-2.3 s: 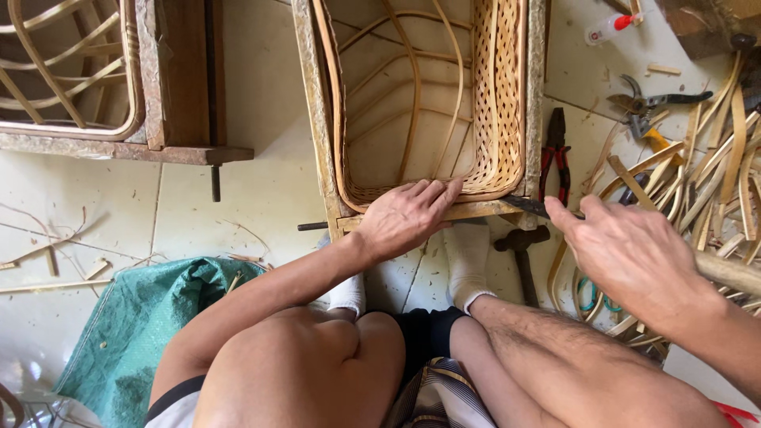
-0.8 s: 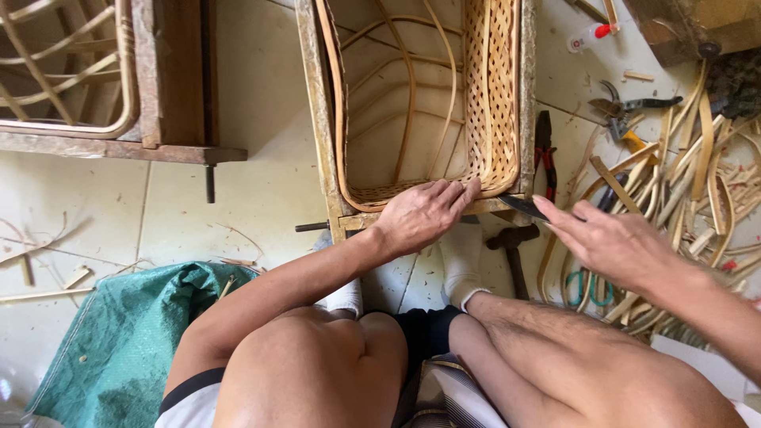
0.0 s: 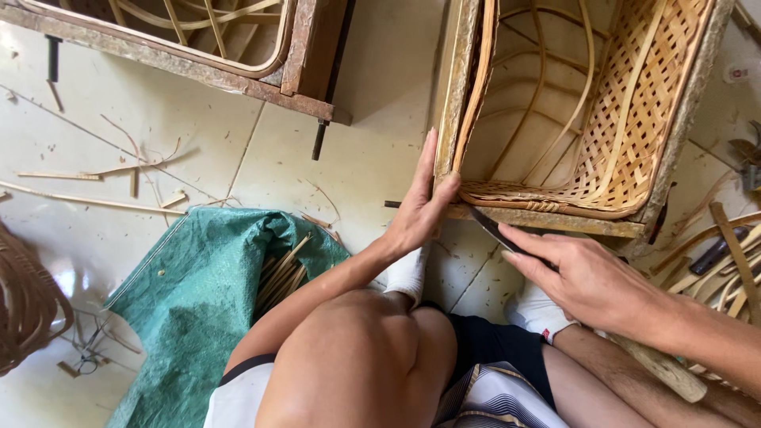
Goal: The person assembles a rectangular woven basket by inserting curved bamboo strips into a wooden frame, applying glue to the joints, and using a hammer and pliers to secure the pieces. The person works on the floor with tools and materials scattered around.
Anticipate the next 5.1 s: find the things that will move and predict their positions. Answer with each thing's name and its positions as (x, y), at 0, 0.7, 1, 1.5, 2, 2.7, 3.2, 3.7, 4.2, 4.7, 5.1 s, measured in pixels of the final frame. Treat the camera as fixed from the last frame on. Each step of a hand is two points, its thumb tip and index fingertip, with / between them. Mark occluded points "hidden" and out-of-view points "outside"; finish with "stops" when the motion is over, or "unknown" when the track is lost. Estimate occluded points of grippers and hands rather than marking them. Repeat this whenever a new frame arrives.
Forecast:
knife with dark blade and wooden handle: (577, 297) (547, 271) (756, 262) (722, 237) outside outside outside outside outside outside outside
left hand: (454, 181)/(431, 132) (461, 176)/(428, 123) (531, 229)/(550, 158) (526, 214)/(553, 174) (494, 47)/(431, 1) (506, 25)/outside (474, 37)/outside (490, 14)/outside outside outside outside
right hand: (495, 256)/(482, 212) (498, 255)/(489, 214) (666, 250)/(659, 191) (709, 188)/(695, 182) outside outside outside outside outside outside outside

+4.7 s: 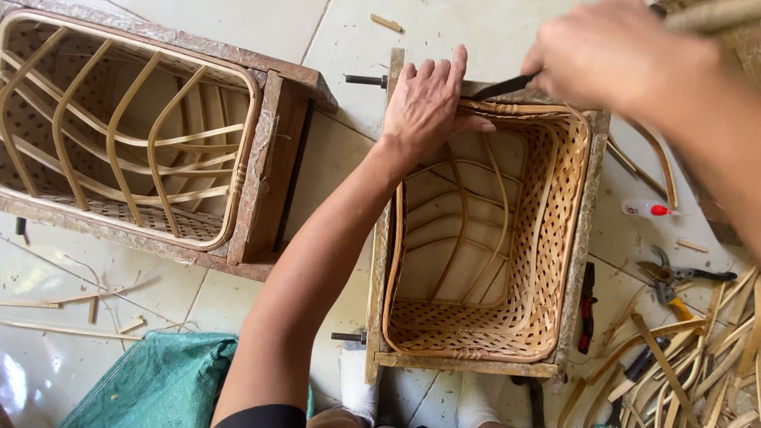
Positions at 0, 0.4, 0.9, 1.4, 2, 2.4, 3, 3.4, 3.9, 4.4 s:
knife with dark blade and wooden handle: (606, 50) (587, 40) (746, 150) (711, 111) (725, 119) (651, 352) (646, 334) (615, 334) outside outside
left hand: (489, 134)/(454, 44) (489, 134)/(454, 55) (512, 153)/(494, 65) (533, 127)/(498, 77) (532, 112)/(503, 73) (569, 285)/(547, 235) (558, 291)/(541, 242) (558, 291)/(552, 245) (466, 374)/(498, 349) (465, 374)/(490, 355)
right hand: (559, 80)/(545, 76) (546, 79)/(557, 73) (693, 150)/(690, 149) (658, 123)/(649, 114) (697, 125)/(709, 131) (611, 290)/(609, 303) (587, 274)/(597, 297) (585, 282)/(582, 288) outside (570, 425)/outside

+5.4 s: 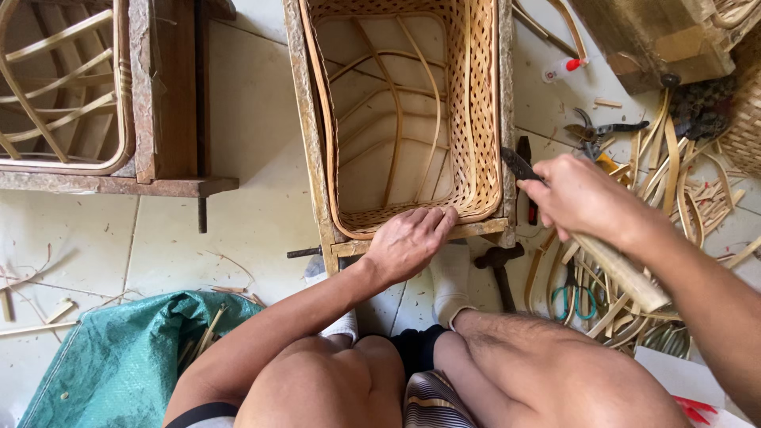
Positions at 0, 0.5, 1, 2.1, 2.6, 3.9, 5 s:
knife with dark blade and wooden handle: (577, 226) (559, 232) hidden (436, 326) (446, 244) (276, 67) hidden
left hand: (430, 236)/(449, 206) (431, 234)/(449, 203) (374, 209)/(331, 160) (319, 236)/(309, 195) (331, 240)/(293, 192) (326, 228)/(276, 194) (297, 123)/(271, 113)
right hand: (524, 183)/(538, 204) (525, 201)/(523, 207) (564, 193)/(554, 166) (385, 310)/(380, 266) (437, 260)/(408, 226) (272, 94)/(268, 98) (552, 235)/(570, 232)

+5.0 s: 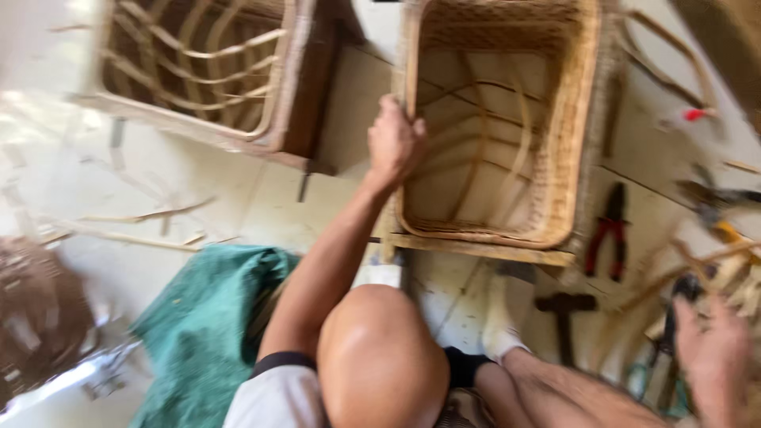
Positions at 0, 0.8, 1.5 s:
left hand: (418, 117)/(397, 105) (427, 119)/(408, 103) (484, 250)/(493, 234)
right hand: (675, 303)/(703, 307) (596, 128)/(616, 139) (527, 217)/(536, 179)

